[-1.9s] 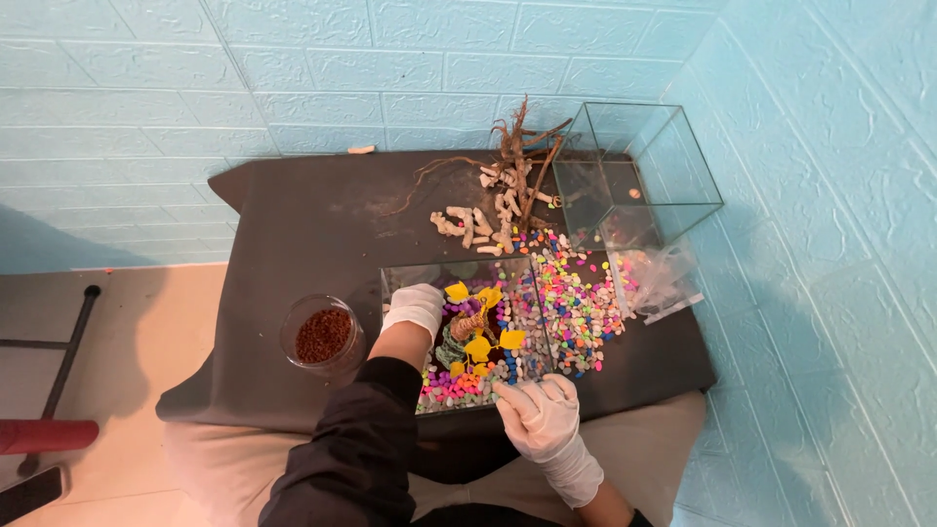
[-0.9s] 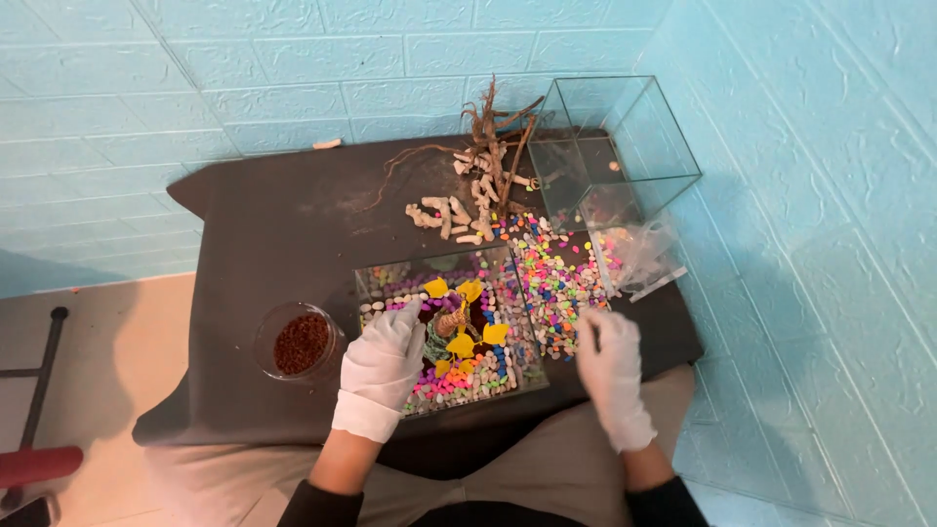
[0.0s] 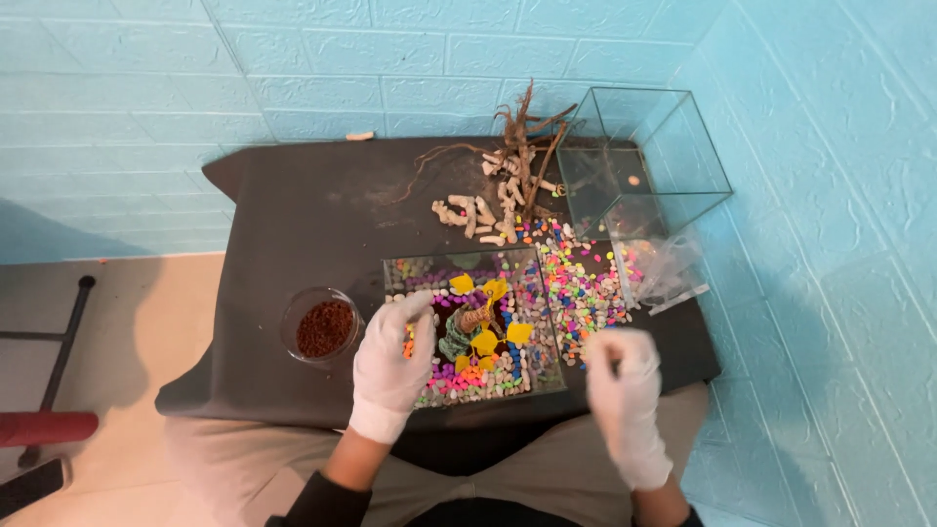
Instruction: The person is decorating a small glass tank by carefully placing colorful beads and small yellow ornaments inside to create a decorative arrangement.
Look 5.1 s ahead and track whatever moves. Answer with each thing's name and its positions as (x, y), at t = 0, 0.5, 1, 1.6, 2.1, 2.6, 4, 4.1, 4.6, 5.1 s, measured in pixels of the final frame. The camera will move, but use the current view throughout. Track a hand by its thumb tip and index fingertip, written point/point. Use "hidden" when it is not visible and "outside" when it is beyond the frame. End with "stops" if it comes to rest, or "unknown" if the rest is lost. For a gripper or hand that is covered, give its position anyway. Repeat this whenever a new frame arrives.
small pale pebble: (591, 338) (474, 439) hidden hidden hidden hidden hidden hidden hidden hidden
left hand: (426, 322)/(427, 298) (473, 441)/(480, 440) (453, 412)/(458, 397) (432, 303)/(439, 303) (428, 309)/(435, 306) (426, 316)/(434, 310) (440, 311)/(444, 292) (434, 309)/(439, 289) (482, 419)/(485, 413) (472, 416)/(476, 404)
right hand: (599, 346)/(592, 349) (478, 438)/(477, 434) (490, 419)/(487, 409) (519, 384)/(506, 372) (522, 383)/(507, 375) (521, 385)/(507, 378) (625, 324)/(632, 328) (627, 322)/(631, 326) (489, 421)/(488, 416) (484, 421)/(481, 409)

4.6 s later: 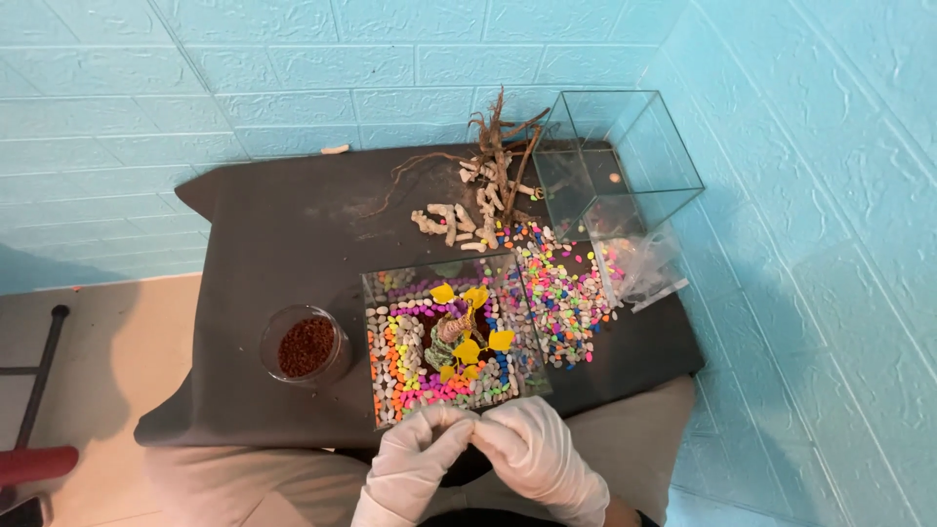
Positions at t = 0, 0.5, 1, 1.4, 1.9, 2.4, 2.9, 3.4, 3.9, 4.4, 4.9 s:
small pale pebble: hidden hidden hidden hidden hidden hidden hidden (621, 317) (486, 399) hidden hidden
left hand: (469, 426)/(473, 420) (459, 424)/(463, 412) (398, 344)/(412, 330) (402, 332)/(414, 326) (398, 328)/(413, 325) (422, 323)/(422, 308) (421, 323)/(424, 312) (414, 324)/(417, 308) (487, 419)/(492, 395) (414, 349)/(416, 342) (413, 315)/(419, 309)
right hand: (475, 428)/(474, 423) (470, 429)/(467, 417) (515, 393)/(497, 377) (519, 388)/(499, 373) (518, 388)/(499, 375) (572, 366)/(565, 387) (614, 325)/(617, 311) (618, 322)/(619, 320) (493, 408)/(495, 394) (505, 385)/(499, 374) (508, 385)/(494, 379)

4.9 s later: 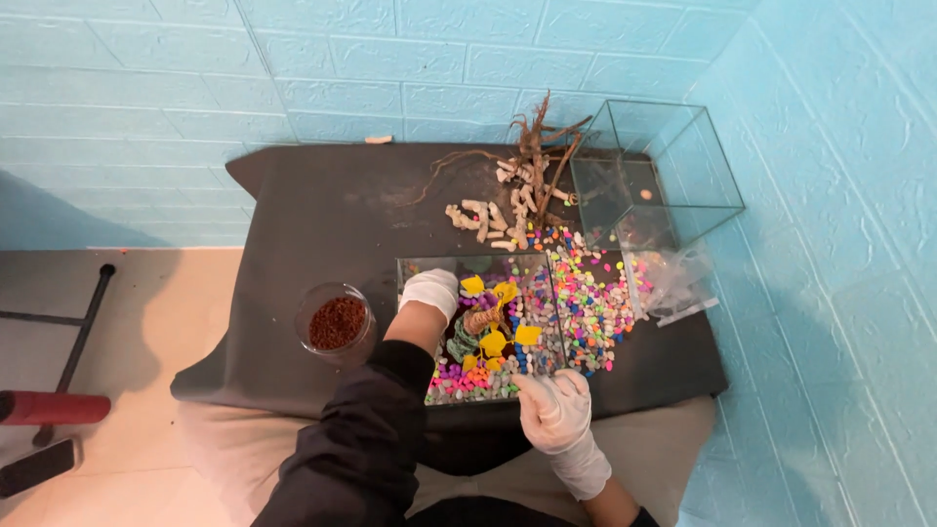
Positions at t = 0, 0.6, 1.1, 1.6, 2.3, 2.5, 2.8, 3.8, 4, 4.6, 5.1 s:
small pale pebble: hidden hidden hidden hidden (651, 330) (604, 358) (512, 394) hidden hidden hidden hidden
left hand: (438, 308)/(444, 303) (438, 310)/(445, 307) (438, 312)/(448, 314) (430, 315)/(438, 310) (416, 329)/(427, 308) (451, 391)/(457, 374) (501, 428)/(503, 398) (433, 318)/(446, 317) (447, 305)/(450, 306) (445, 310)/(452, 309) (443, 314)/(451, 314)
right hand: (529, 383)/(516, 375) (532, 383)/(516, 376) (532, 385)/(517, 377) (610, 347)/(617, 363) (651, 334)/(644, 333) (600, 372)/(598, 363) (516, 407)/(514, 400) (529, 389)/(511, 380) stops

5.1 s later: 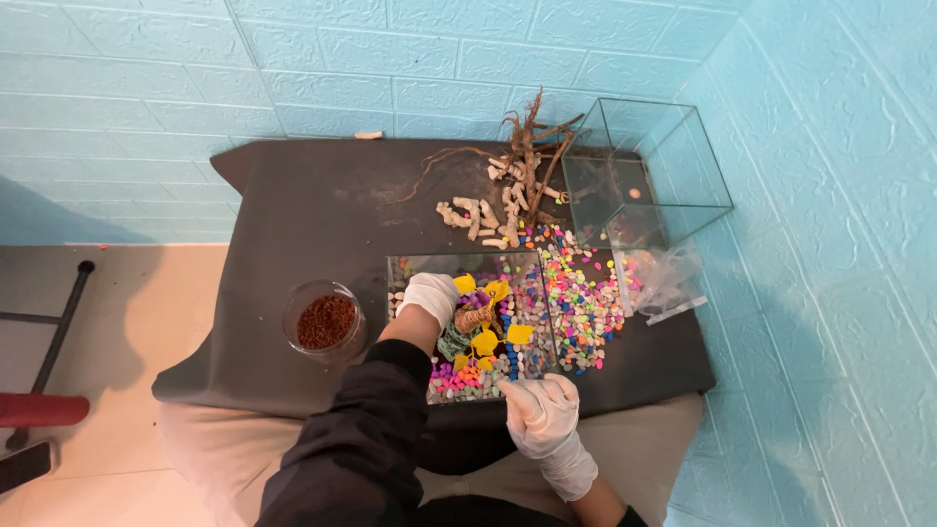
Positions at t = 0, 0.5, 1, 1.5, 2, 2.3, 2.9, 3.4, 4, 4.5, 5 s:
small pale pebble: hidden hidden hidden hidden hidden hidden hidden hidden (620, 344) (489, 406) hidden
left hand: (433, 310)/(440, 310) (430, 308)/(438, 310) (418, 331)/(427, 310) (419, 329)/(429, 311) (422, 326)/(427, 311) (426, 330)/(436, 318) (426, 329)/(436, 317) (425, 331)/(436, 319) (422, 343)/(432, 322) (487, 407)/(498, 399) (400, 344)/(421, 340)
right hand: (519, 386)/(500, 379) (515, 384)/(500, 379) (558, 373)/(549, 366) (600, 353)/(600, 338) (598, 343)/(598, 343) (598, 340)/(599, 331) (595, 341)/(598, 335) (615, 347)/(615, 339) (618, 350)/(619, 346) (486, 408)/(490, 400) (524, 379)/(508, 367)

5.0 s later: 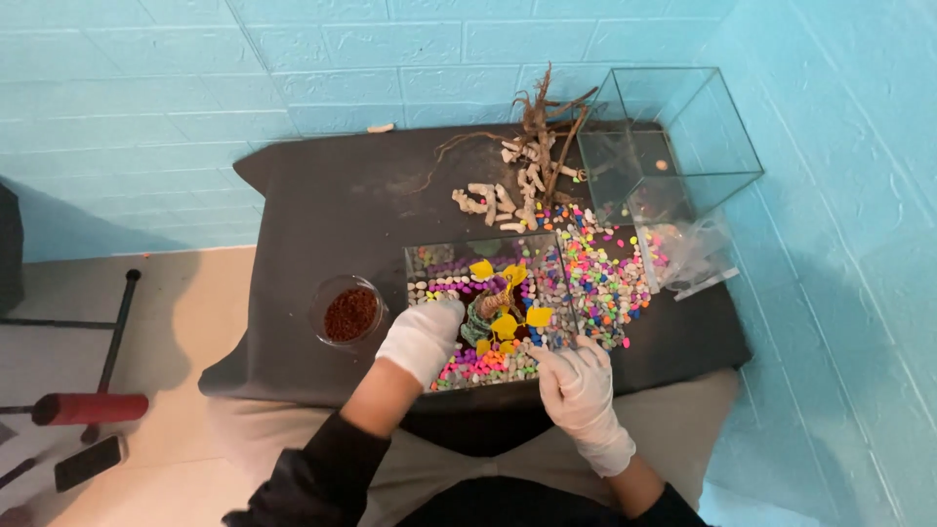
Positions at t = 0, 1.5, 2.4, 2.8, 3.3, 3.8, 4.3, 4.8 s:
small pale pebble: hidden hidden hidden hidden hidden hidden (628, 329) (532, 378)
left hand: (427, 335)/(446, 330) (438, 327)/(444, 309) (466, 313)/(463, 293) (440, 309)/(456, 280) (450, 314)/(462, 299) (452, 315)/(464, 298) (454, 315)/(463, 298) (519, 390)/(526, 362)
right hand: (550, 363)/(533, 352) (549, 368)/(536, 359) (613, 334)/(616, 334) (625, 331)/(622, 332) (619, 338)/(622, 329) (618, 337)/(625, 336) (623, 329)/(629, 333) (544, 368)/(545, 368)

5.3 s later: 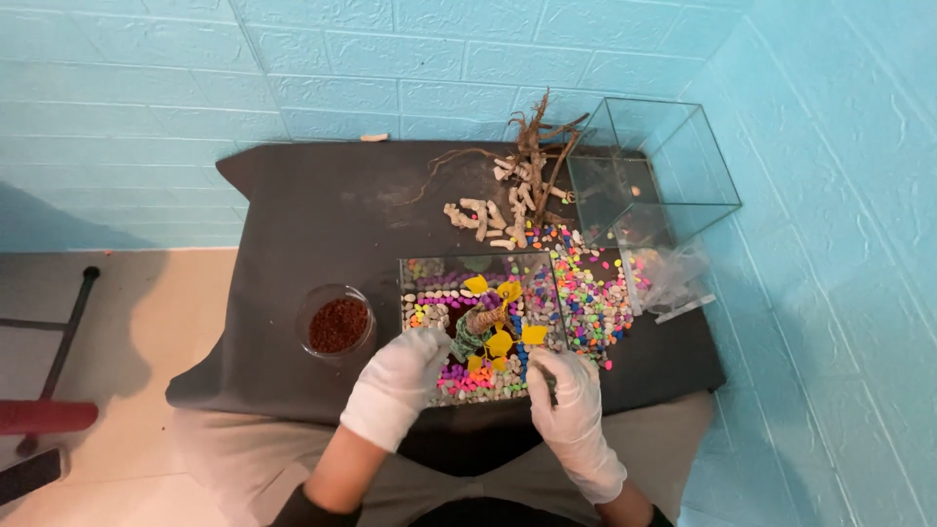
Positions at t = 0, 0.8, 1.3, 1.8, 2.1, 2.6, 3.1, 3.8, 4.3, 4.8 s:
small pale pebble: hidden hidden hidden hidden hidden hidden (620, 343) (484, 423) hidden hidden
left hand: (449, 349)/(453, 343) (435, 347)/(447, 328) (433, 348)/(441, 340) (429, 334)/(436, 338) (449, 334)/(454, 320) (456, 336)/(458, 321) (438, 327)/(451, 310) (476, 420)/(484, 415) (432, 356)/(438, 341) (436, 351)/(444, 340)
right hand: (535, 369)/(533, 357) (535, 369)/(528, 360) (537, 369)/(526, 363) (551, 366)/(547, 359) (620, 349)/(617, 345) (601, 353)/(608, 358) (604, 354)/(610, 353) (492, 422)/(497, 415) (516, 388)/(511, 389) (514, 386)/(517, 393)

